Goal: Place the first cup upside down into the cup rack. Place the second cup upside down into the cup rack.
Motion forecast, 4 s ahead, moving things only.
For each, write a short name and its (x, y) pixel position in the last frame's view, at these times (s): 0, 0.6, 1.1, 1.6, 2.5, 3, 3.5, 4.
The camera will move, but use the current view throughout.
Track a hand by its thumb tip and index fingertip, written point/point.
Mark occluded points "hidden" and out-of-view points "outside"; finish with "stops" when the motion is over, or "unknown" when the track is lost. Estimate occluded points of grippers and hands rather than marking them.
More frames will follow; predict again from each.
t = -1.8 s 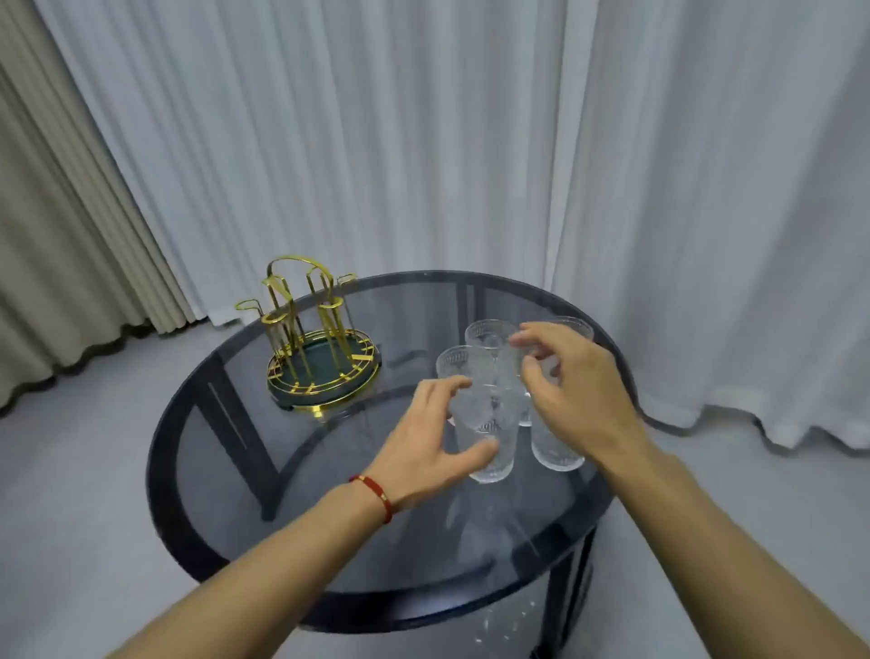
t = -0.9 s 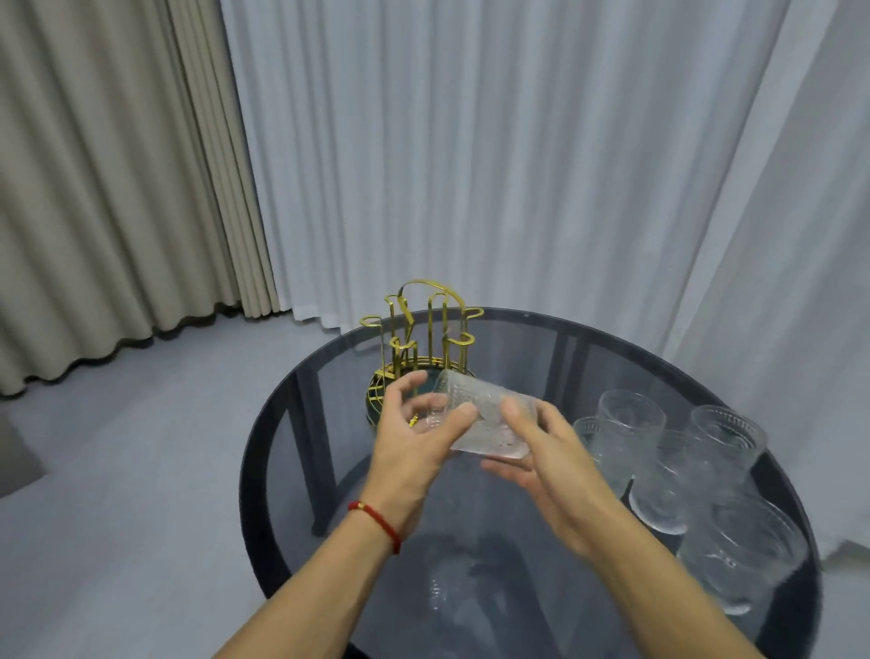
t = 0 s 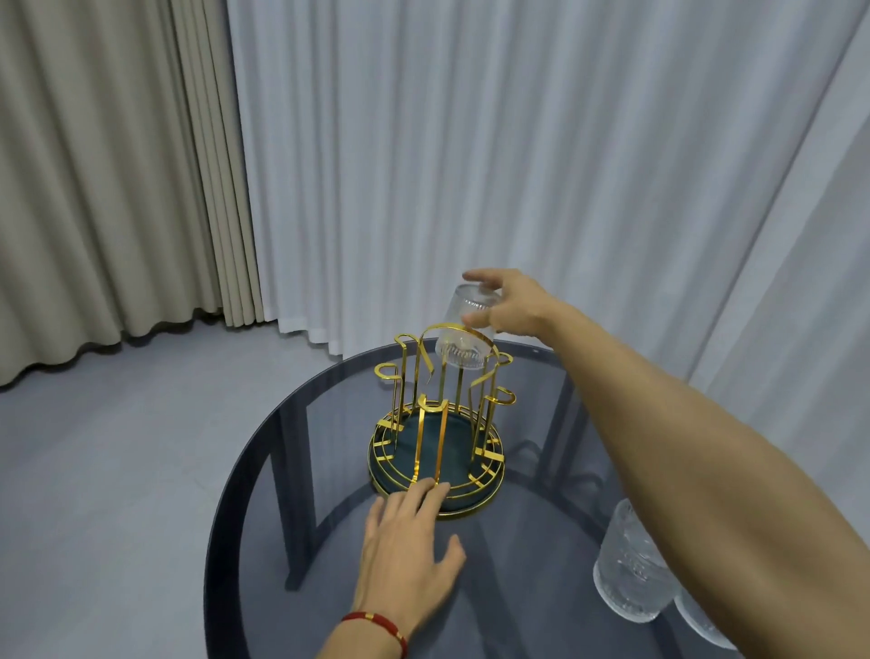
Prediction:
clear textured glass cup: (468, 326) (452, 363) stops
clear textured glass cup: (635, 564) (635, 564) (635, 564) (635, 564) (614, 577) (533, 530) (547, 307) (405, 322)
left hand: (458, 527)/(450, 474) (449, 515)/(447, 469) (428, 523)/(442, 469) (491, 559)/(505, 518) (665, 600)/(593, 489) (519, 508)/(498, 491) (434, 521)/(441, 481) (427, 517)/(440, 479)
right hand: (465, 323)/(468, 277) (461, 374)/(442, 332) (519, 350)/(504, 332) (665, 519)/(630, 487) (702, 610)/(673, 561) (570, 526)/(538, 519) (564, 292)/(589, 268) (396, 301)/(412, 272)

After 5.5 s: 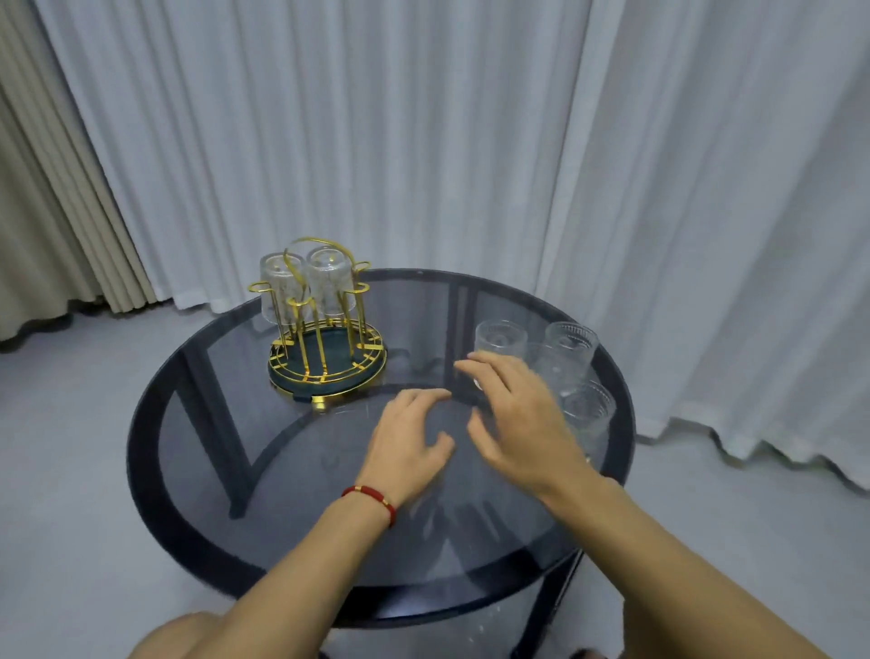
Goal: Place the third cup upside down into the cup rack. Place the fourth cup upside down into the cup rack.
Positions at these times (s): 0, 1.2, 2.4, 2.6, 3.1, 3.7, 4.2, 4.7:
clear textured glass cup: (586, 419) (402, 371) (372, 277) (370, 290) stops
clear textured glass cup: (526, 388) (526, 388) (526, 388) (526, 388) (526, 388) (526, 388) (525, 395) (388, 378)
left hand: (444, 434)/(447, 391) (390, 344)/(372, 333) (326, 393)/(336, 366) (325, 391)/(336, 367) (336, 388)/(338, 368) (456, 426)/(462, 372) (471, 423)/(461, 376) (395, 366)/(374, 341)
right hand: (481, 416)/(467, 367) (425, 371)/(405, 375) (362, 270)/(366, 238) (363, 289)/(363, 252) (381, 290)/(385, 252) (517, 385)/(575, 346) (504, 395)/(544, 370) (404, 380)/(408, 357)

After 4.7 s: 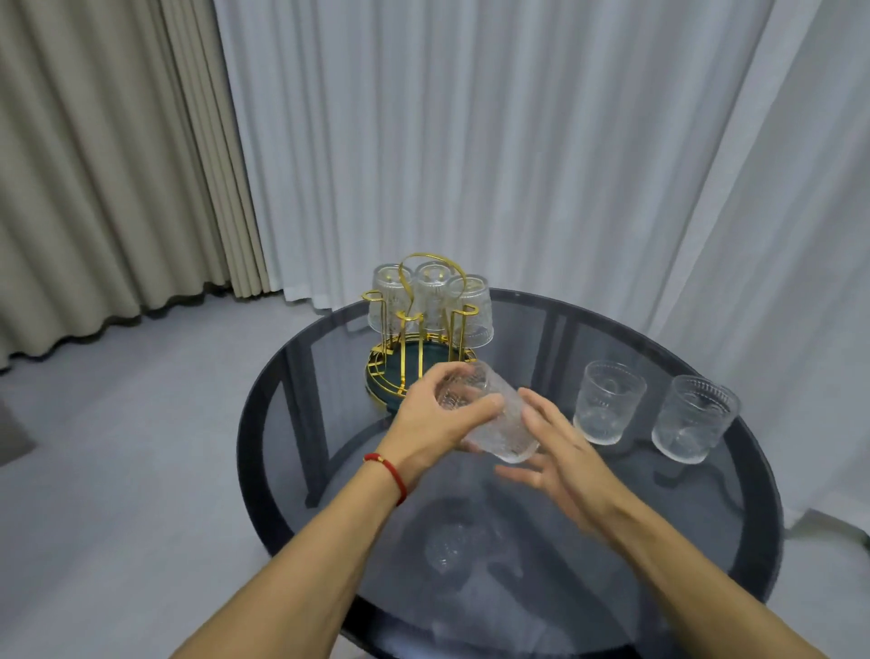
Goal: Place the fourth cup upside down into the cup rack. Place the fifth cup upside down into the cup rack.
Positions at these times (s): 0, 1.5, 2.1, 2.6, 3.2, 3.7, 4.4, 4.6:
clear textured glass cup: (489, 410) (367, 323) (376, 321) stops
clear textured glass cup: (695, 419) (695, 419) (695, 419) (692, 417) (556, 402) (514, 356) (460, 318) (458, 338)
left hand: (502, 400)/(480, 368) (417, 428)/(424, 390) (522, 436)/(524, 389) (548, 441)/(544, 395) (554, 411)/(513, 367) (462, 361)/(450, 354) (422, 412)/(415, 384) (424, 413)/(415, 383)
right hand: (510, 417)/(511, 390) (374, 311)/(371, 282) (577, 392)/(581, 357) (658, 429)/(719, 426) (541, 442)/(558, 374) (514, 352)/(543, 333) (449, 303)/(470, 269) (444, 325)/(463, 292)

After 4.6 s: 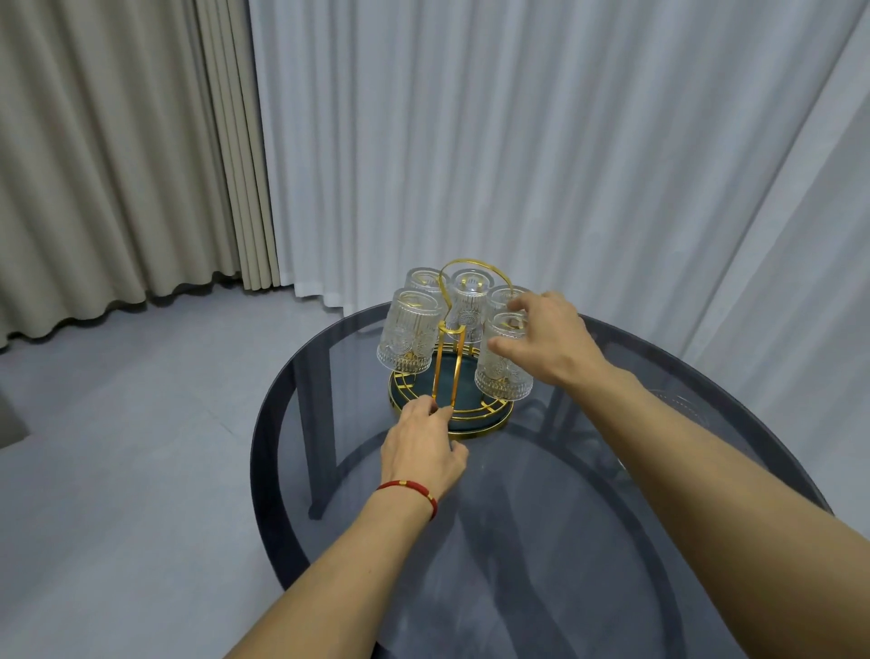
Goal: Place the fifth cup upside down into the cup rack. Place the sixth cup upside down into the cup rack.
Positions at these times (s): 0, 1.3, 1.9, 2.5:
clear textured glass cup: (506, 356) (515, 377) stops
clear textured glass cup: (666, 435) (621, 448) (515, 346) (450, 349)
left hand: (458, 435)/(448, 400) (631, 456)/(577, 403) (435, 378)/(452, 396) (446, 449)/(443, 406)
right hand: (489, 340)/(508, 305) (601, 492)/(614, 416) (521, 341)/(542, 285) (434, 326)/(443, 303)

